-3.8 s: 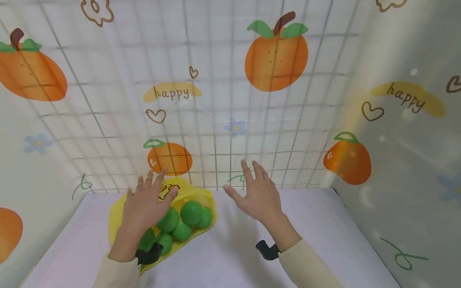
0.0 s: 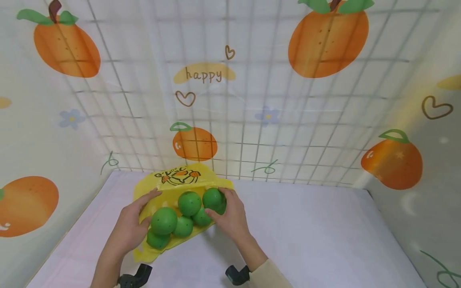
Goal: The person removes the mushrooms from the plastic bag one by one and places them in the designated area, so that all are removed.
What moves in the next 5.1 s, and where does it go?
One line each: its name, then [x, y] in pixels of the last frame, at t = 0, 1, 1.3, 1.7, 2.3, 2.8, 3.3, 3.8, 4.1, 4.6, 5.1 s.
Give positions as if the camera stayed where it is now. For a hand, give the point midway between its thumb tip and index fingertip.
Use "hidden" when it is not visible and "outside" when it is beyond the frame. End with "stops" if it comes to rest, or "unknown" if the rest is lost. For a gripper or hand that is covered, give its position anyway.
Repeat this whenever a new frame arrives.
green-capped toy mushroom: [212, 199] [213, 199] [214, 199] [214, 198] [219, 195] [236, 189] [260, 186] [276, 186] [282, 191] [286, 197] [289, 201]
right hand: [228, 195] [231, 194] [232, 195] [232, 195] [238, 192] [255, 187] [278, 185] [293, 186] [300, 190] [304, 195] [310, 198]

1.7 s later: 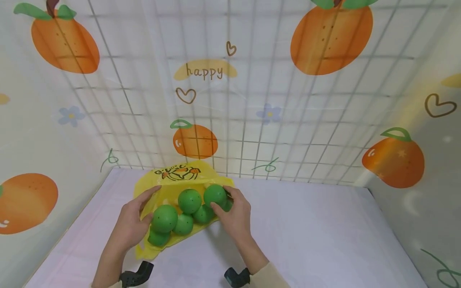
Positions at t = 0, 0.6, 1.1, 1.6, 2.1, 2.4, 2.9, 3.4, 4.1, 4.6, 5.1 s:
green-capped toy mushroom: [215, 196] [220, 193] [238, 187] [262, 185] [278, 184] [284, 190] [288, 195] [291, 199] [293, 200] [281, 204] [281, 204]
right hand: [233, 192] [239, 190] [256, 185] [279, 183] [294, 184] [300, 188] [305, 193] [310, 196] [314, 195] [318, 188] [297, 182]

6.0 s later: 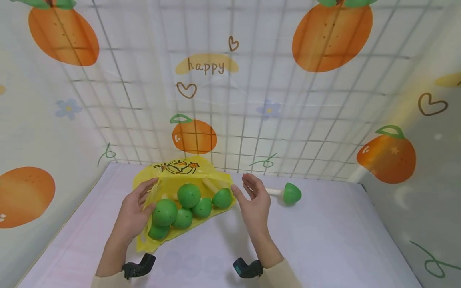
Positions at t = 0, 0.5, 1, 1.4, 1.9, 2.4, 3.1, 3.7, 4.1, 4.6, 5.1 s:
green-capped toy mushroom: [189, 195] [189, 195] [189, 195] [188, 195] [190, 193] [195, 193] [216, 187] [251, 179] [269, 180] [283, 185] [287, 192]
right hand: [253, 178] [224, 187] [212, 190] [209, 190] [209, 189] [214, 188] [238, 183] [273, 177] [290, 178] [303, 182] [308, 188]

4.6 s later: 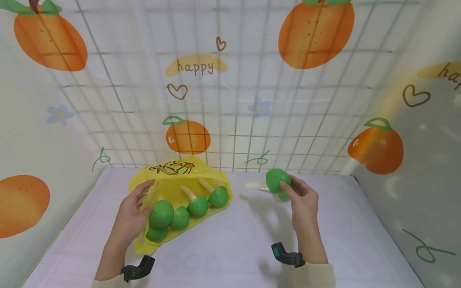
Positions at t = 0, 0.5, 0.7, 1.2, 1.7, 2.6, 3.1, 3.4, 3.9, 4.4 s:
green-capped toy mushroom: [277, 181] [282, 188] [283, 189] [284, 193] [289, 200] [294, 205] stops
right hand: [296, 177] [301, 183] [301, 184] [303, 188] [310, 194] [315, 203] stops

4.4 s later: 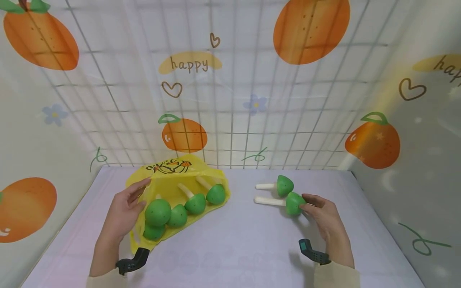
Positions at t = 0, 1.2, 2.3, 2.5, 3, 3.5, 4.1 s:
right hand: [313, 198] [303, 181] [227, 192] [217, 194] [199, 198] [181, 204] [177, 205]

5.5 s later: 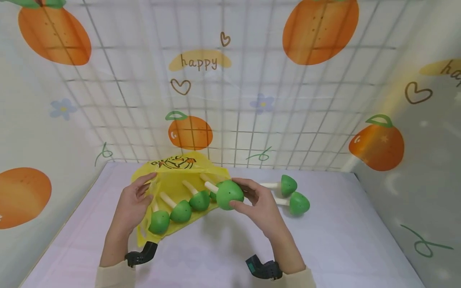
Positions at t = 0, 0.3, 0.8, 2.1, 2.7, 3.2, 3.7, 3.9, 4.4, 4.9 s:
green-capped toy mushroom: [228, 194] [247, 194] [270, 201] [286, 214] [286, 222] [287, 223] [291, 222] stops
right hand: [245, 189] [263, 188] [283, 194] [301, 209] [301, 212] [302, 210] [295, 193] [286, 189] [265, 188] [238, 195]

